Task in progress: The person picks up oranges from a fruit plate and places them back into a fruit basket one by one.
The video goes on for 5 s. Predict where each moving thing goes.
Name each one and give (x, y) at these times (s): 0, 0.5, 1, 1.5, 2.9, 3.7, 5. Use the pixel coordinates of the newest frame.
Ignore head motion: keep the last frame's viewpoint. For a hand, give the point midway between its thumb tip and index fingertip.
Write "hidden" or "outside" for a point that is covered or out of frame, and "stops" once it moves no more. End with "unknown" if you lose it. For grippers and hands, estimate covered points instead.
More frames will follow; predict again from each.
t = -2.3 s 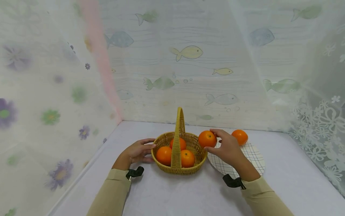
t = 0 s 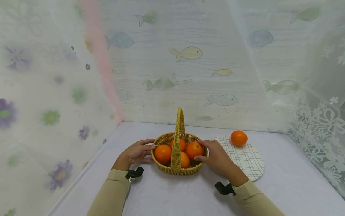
right hand: (194, 150) (194, 151) (194, 150) (198, 149) (223, 137) (233, 136) (236, 141)

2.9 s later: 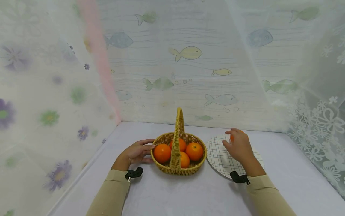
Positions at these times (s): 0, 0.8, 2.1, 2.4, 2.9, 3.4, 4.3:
orange: (238, 137) (238, 137) (239, 143) (239, 141) (236, 140) (230, 138) (211, 142)
right hand: (223, 137) (232, 136) (236, 141) (236, 140) (234, 138) (227, 136) (209, 141)

